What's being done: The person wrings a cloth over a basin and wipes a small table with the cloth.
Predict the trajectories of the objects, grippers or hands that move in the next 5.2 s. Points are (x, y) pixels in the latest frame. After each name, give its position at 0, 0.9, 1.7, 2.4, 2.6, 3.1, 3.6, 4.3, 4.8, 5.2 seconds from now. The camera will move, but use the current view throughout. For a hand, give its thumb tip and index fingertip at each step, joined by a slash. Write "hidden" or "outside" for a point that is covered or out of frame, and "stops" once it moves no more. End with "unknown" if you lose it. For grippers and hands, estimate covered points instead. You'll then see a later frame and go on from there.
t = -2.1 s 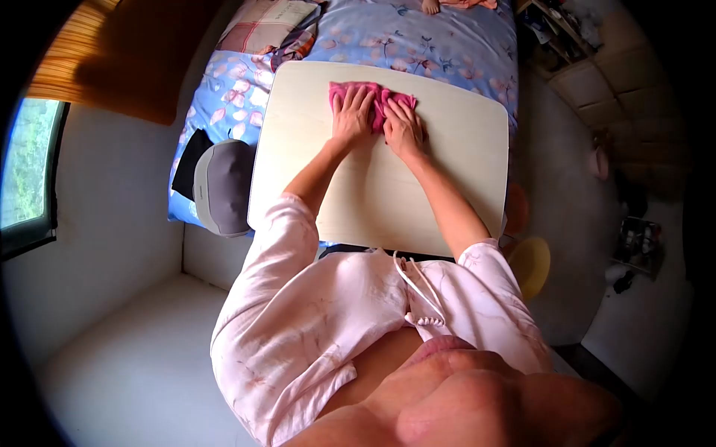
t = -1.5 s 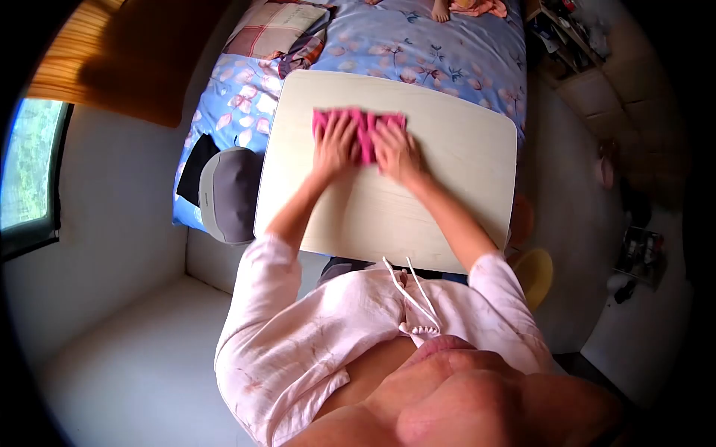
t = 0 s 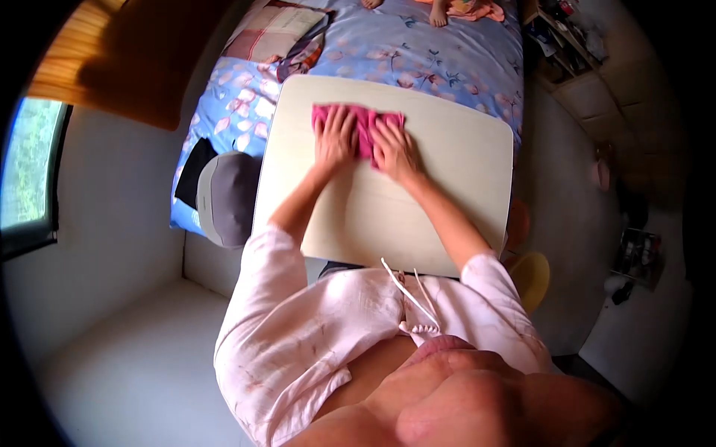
pink cloth: (359, 131) (330, 139) (330, 162) (331, 134) (328, 162) (340, 137) (364, 98) (402, 121) (426, 196) (446, 144)
left hand: (356, 128)/(351, 109) (324, 143)/(322, 124) (326, 166)/(321, 142) (323, 148)/(308, 124) (321, 155)/(307, 132) (334, 147)/(322, 124) (360, 91)/(348, 72) (400, 113)/(390, 89) (417, 187)/(423, 169) (436, 159)/(440, 140)
right hand: (376, 142)/(372, 124) (351, 156)/(343, 141) (355, 190)/(345, 174) (353, 179)/(343, 157) (353, 190)/(340, 170) (365, 172)/(360, 158) (386, 112)/(382, 99) (426, 130)/(420, 115) (441, 201)/(445, 187) (460, 169)/(462, 157)

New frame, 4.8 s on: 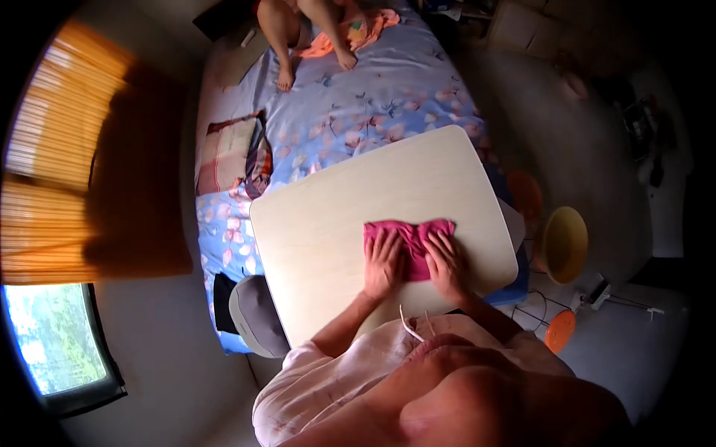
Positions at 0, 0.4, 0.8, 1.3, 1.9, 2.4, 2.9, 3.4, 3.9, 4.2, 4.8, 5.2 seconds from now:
pink cloth: (409, 246) (401, 190) (423, 200) (453, 222) (443, 177) (431, 157) (472, 260) (444, 190) (435, 189) (448, 210) (425, 163) (463, 259)
left hand: (398, 243)/(395, 224) (401, 208)/(395, 189) (418, 203)/(410, 180) (447, 242)/(443, 215) (446, 196)/(438, 171) (433, 171)/(420, 148) (466, 277)/(466, 250) (444, 210)/(438, 183) (437, 204)/(424, 178) (447, 231)/(441, 204) (428, 180)/(415, 156) (454, 277)/(453, 249)
right hand: (424, 243)/(421, 228) (427, 203)/(423, 190) (441, 192)/(437, 178) (477, 224)/(473, 207) (469, 181)/(467, 167) (450, 157)/(447, 143) (492, 262)/(492, 246) (459, 189)/(459, 175) (455, 187)/(452, 173) (468, 206)/(463, 193) (446, 160)/(442, 149) (482, 257)/(478, 243)

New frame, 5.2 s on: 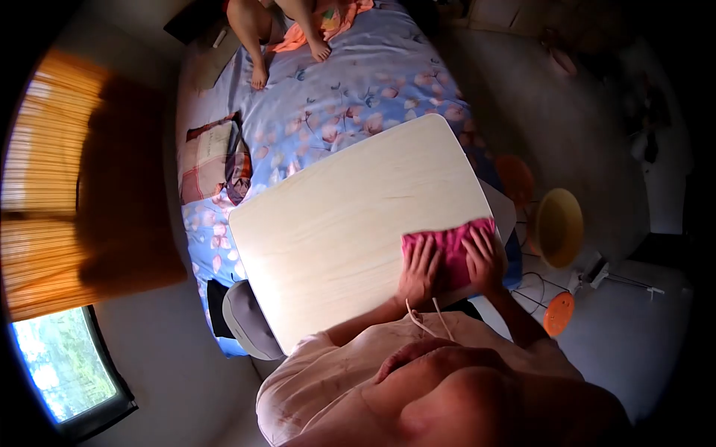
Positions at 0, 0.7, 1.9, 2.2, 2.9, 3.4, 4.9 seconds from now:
pink cloth: (450, 253) (456, 251) (407, 152) (451, 233) (443, 224) (397, 197) (299, 273)
left hand: (441, 272)/(438, 244) (450, 272)/(449, 246) (411, 161)/(393, 139) (447, 250)/(443, 223) (438, 241)/(432, 215) (391, 204)/(378, 183) (300, 278)/(282, 265)
right hand: (469, 251)/(465, 236) (478, 248)/(474, 234) (425, 145)/(423, 130) (471, 234)/(468, 218) (461, 220)/(457, 205) (414, 188)/(409, 175) (318, 270)/(306, 263)

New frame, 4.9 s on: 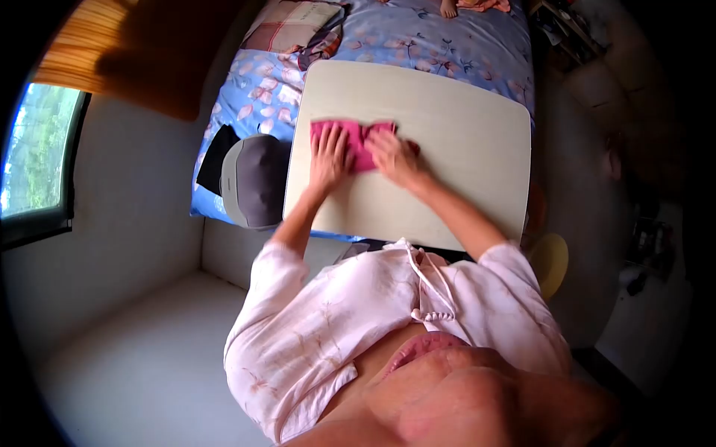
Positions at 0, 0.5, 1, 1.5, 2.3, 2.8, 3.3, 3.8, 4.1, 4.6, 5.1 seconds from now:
pink cloth: (354, 144) (343, 115) (331, 175) (346, 180) (367, 171) (386, 106) (416, 101) (426, 191) (437, 101) (446, 174) (441, 203)
left hand: (351, 150)/(344, 128) (337, 114)/(329, 96) (329, 181)/(319, 158) (338, 188)/(331, 164) (357, 174)/(355, 149) (382, 107)/(380, 87) (414, 102)/(408, 80) (418, 201)/(422, 170) (435, 102)/(432, 81) (439, 179)/(445, 152) (433, 208)/(442, 183)
right hand: (373, 153)/(366, 140) (360, 119)/(355, 105) (355, 185)/(343, 173) (369, 193)/(356, 180) (387, 193)/(377, 178) (409, 120)/(399, 106) (433, 112)/(431, 98) (445, 209)/(443, 198) (453, 111)/(452, 101) (459, 190)/(459, 176) (456, 221)/(456, 210)

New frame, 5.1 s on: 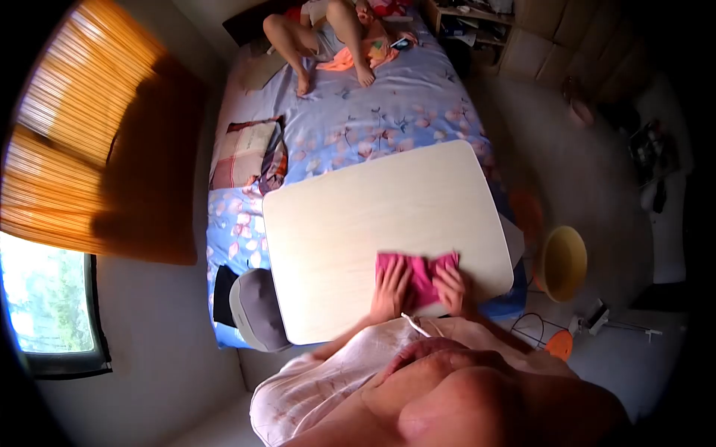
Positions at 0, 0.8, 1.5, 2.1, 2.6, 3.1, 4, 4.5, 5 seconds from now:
pink cloth: (417, 278) (419, 285) (405, 286) (390, 297) (350, 252) (364, 296) stops
left hand: (412, 286)/(409, 262) (414, 299)/(413, 272) (402, 297)/(398, 273) (383, 309)/(377, 285) (350, 265)/(340, 245) (285, 307)/(292, 304) (314, 302)/(315, 302) (299, 291)/(297, 292) (296, 286)/(291, 285)
right hand: (439, 287)/(435, 278) (440, 293)/(435, 285) (427, 292)/(420, 284) (410, 302)/(399, 294) (367, 256)/(354, 248) (387, 289)/(377, 285) stops

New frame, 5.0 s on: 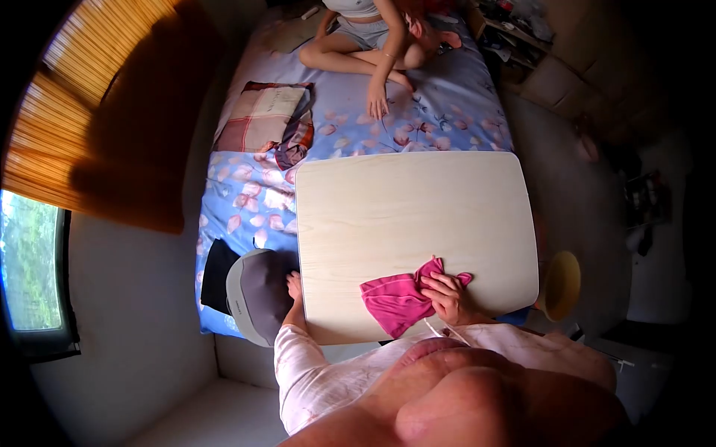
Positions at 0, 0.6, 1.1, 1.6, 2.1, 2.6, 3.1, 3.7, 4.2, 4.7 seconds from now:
pink cloth: (407, 297) (408, 299) (411, 296) (413, 300) (421, 285) (432, 191) (445, 207) (454, 269) (427, 285) (368, 220)
black smartphone: hidden hidden (272, 218) (423, 3) (423, 3) (423, 3) (423, 3) (423, 3) hidden hidden
left hand: (301, 273)/(295, 271) (293, 264)/(281, 253) (271, 203)/(243, 197) (402, 258)/(398, 231) (418, 310)/(419, 290) (437, 199)/(435, 178) (451, 223)/(455, 200) (454, 281)/(464, 265) (425, 300)/(434, 283) (371, 226)/(365, 208)
right hand: (434, 295)/(423, 289) (433, 297)/(423, 288) (435, 296)/(425, 288) (434, 295)/(427, 287) (452, 300)/(447, 289) (454, 203)/(450, 188) (467, 212)/(463, 200) (477, 281)/(474, 272) (452, 301)/(447, 289) (389, 227)/(382, 217)

